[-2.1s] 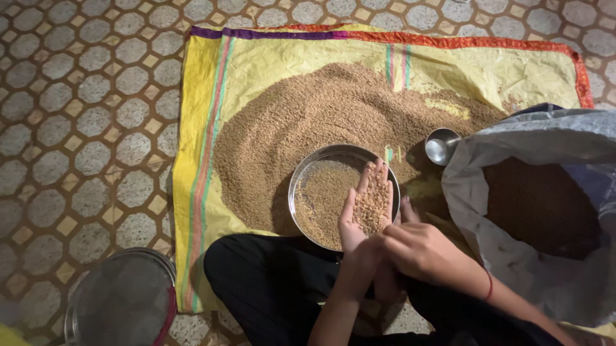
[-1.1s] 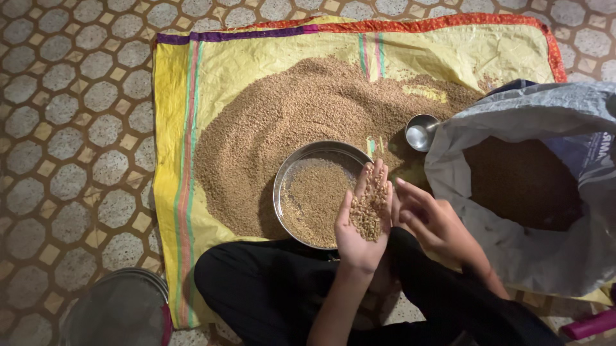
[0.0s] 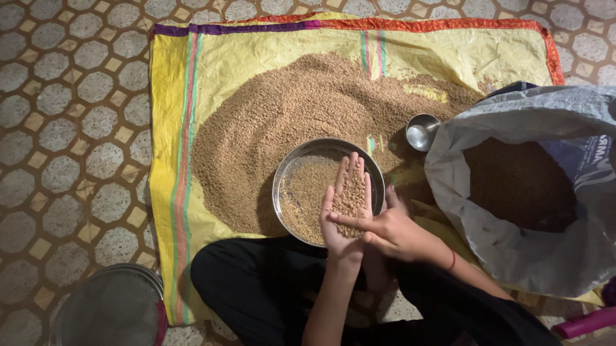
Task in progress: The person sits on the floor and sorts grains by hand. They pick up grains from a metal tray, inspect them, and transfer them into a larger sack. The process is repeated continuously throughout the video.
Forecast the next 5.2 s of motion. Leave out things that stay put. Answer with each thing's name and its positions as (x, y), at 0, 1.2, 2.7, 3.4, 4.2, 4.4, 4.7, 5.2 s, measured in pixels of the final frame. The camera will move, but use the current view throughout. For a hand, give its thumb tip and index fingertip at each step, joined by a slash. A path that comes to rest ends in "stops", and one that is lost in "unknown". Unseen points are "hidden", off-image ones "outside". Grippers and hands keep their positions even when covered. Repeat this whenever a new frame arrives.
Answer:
handful of grains: (350, 201) (348, 210) (360, 215) hidden hidden hidden hidden hidden
left hand: (330, 186)/(347, 157) (332, 190)/(348, 160) (338, 202)/(354, 177) (420, 199)/(422, 177) (311, 177)/(306, 161) (297, 189)/(301, 175) (307, 213)/(310, 198) (341, 233)/(336, 209)
right hand: (361, 232)/(333, 214) (384, 190)/(360, 171) (380, 181)/(352, 180) (414, 179)/(395, 175) (460, 171)/(471, 154) (375, 193)/(371, 162) (356, 205)/(342, 176) (342, 226)/(336, 208)

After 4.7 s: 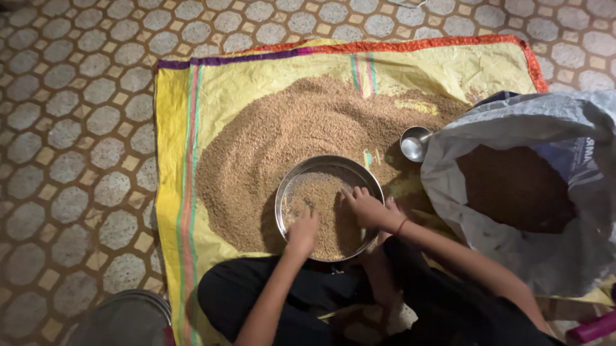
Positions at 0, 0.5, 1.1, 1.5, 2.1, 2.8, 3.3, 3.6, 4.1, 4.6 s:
handful of grains: hidden hidden hidden (355, 212) (346, 218) (342, 221) (343, 216) (345, 222) stops
left hand: (311, 225)/(314, 210) (346, 243)/(340, 220) (329, 197)/(346, 187) (343, 189)/(361, 172) (326, 195)/(348, 169) (324, 198)/(342, 174) (326, 200)/(345, 175) (327, 198)/(346, 175) (329, 200)/(348, 175) (332, 199)/(351, 175)
right hand: (360, 215)/(345, 187) (347, 237)/(340, 219) (344, 206)/(342, 209) (370, 208)/(364, 195) (376, 244)/(370, 233) (384, 194)/(384, 202) (361, 236)/(342, 221) (375, 212)/(371, 210) (372, 216)/(366, 213) (386, 214)/(382, 211)

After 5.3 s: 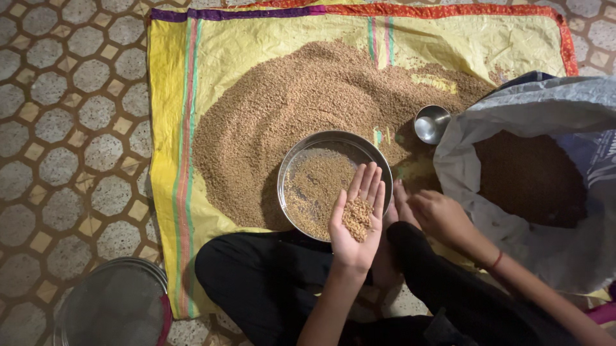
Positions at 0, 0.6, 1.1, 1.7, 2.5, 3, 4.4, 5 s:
round metal sieve: (334, 186) (334, 186) (334, 186) (334, 186) (334, 186) (334, 186) (364, 170) (363, 178)
left hand: (341, 189)/(364, 164) (349, 193)/(374, 168) (341, 190)/(363, 168) (338, 190)/(359, 167) (394, 167)/(395, 152) (522, 193)/(523, 155) (306, 193)/(289, 174) (295, 193)/(308, 195)
right hand: (414, 211)/(412, 201) (374, 222)/(364, 209) (425, 224)/(425, 211) (407, 237)/(404, 230) (376, 174)/(360, 175) (484, 168)/(455, 161) (426, 157)/(411, 151) (422, 171)/(419, 149)

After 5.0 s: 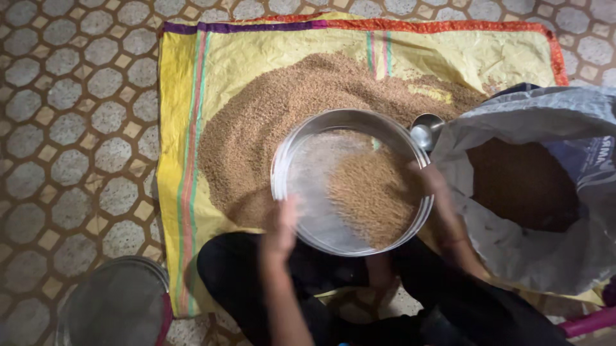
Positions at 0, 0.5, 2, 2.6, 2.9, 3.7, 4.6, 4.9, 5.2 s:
round metal sieve: (351, 183) (333, 186) (315, 182) (336, 179) (373, 175) (454, 199) (517, 192) (517, 196) (492, 188)
left hand: (286, 197)/(299, 201) (255, 202)/(274, 198) (262, 197)/(276, 190) (281, 191)/(293, 189) (309, 188)/(296, 172) (412, 174)/(401, 148) (491, 120)/(488, 125) (489, 118)/(487, 127) (432, 133)/(439, 130)
right hand: (403, 170)/(401, 151) (403, 175)/(395, 159) (382, 184)/(385, 160) (421, 186)/(411, 173) (453, 175)/(436, 170) (522, 226)/(499, 219) (592, 247)/(567, 228) (602, 249)/(578, 229) (562, 245)/(541, 234)

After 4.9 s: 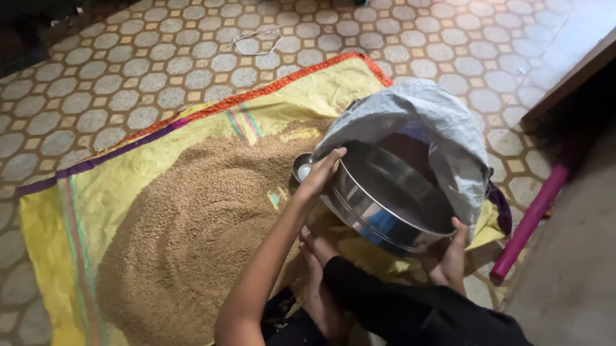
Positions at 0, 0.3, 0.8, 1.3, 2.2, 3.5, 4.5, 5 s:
round metal sieve: (390, 200) (367, 203) (229, 237) (188, 227) (188, 227) (215, 268) (206, 274) (209, 281)
small steel cup: (305, 167) (305, 167) (305, 167) (305, 167) (243, 269) (183, 283) (210, 237) (210, 237)
left hand: (337, 150)/(342, 156) (292, 186)/(303, 177) (193, 294)/(204, 279) (230, 267)/(234, 252) (189, 264)/(189, 273) (205, 311)/(196, 303) (184, 318)/(192, 304) (176, 313)/(195, 299)
right hand: (457, 217)/(440, 207) (436, 225)/(422, 221) (323, 235)/(317, 219) (282, 236)/(283, 221) (275, 260)/(259, 254) (240, 256)/(242, 259) (275, 218)/(264, 219) (279, 264)/(272, 228)

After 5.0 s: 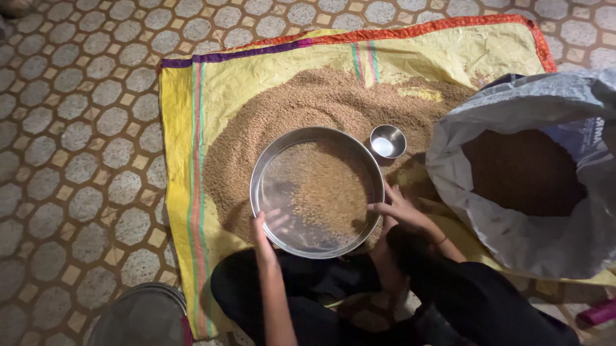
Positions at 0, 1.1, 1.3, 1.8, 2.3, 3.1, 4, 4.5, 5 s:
round metal sieve: (317, 192) (333, 188) (379, 183) (392, 172) (383, 179) (348, 178) (327, 187) (319, 195) (328, 188)
left hand: (264, 212)/(279, 207) (285, 222)/(287, 211) (330, 223)/(322, 211) (339, 207)/(335, 194) (345, 216)/(345, 219) (298, 224)/(309, 217) (285, 231)/(288, 239) (271, 238)/(281, 236) (273, 227)/(281, 221)
right hand: (372, 203)/(373, 169) (403, 199)/(398, 169) (443, 183)/(435, 180) (463, 174)/(442, 172) (458, 178)/(440, 167) (415, 186)/(415, 156) (388, 180)/(390, 152) (391, 195)/(391, 163) (392, 190)/(394, 161)

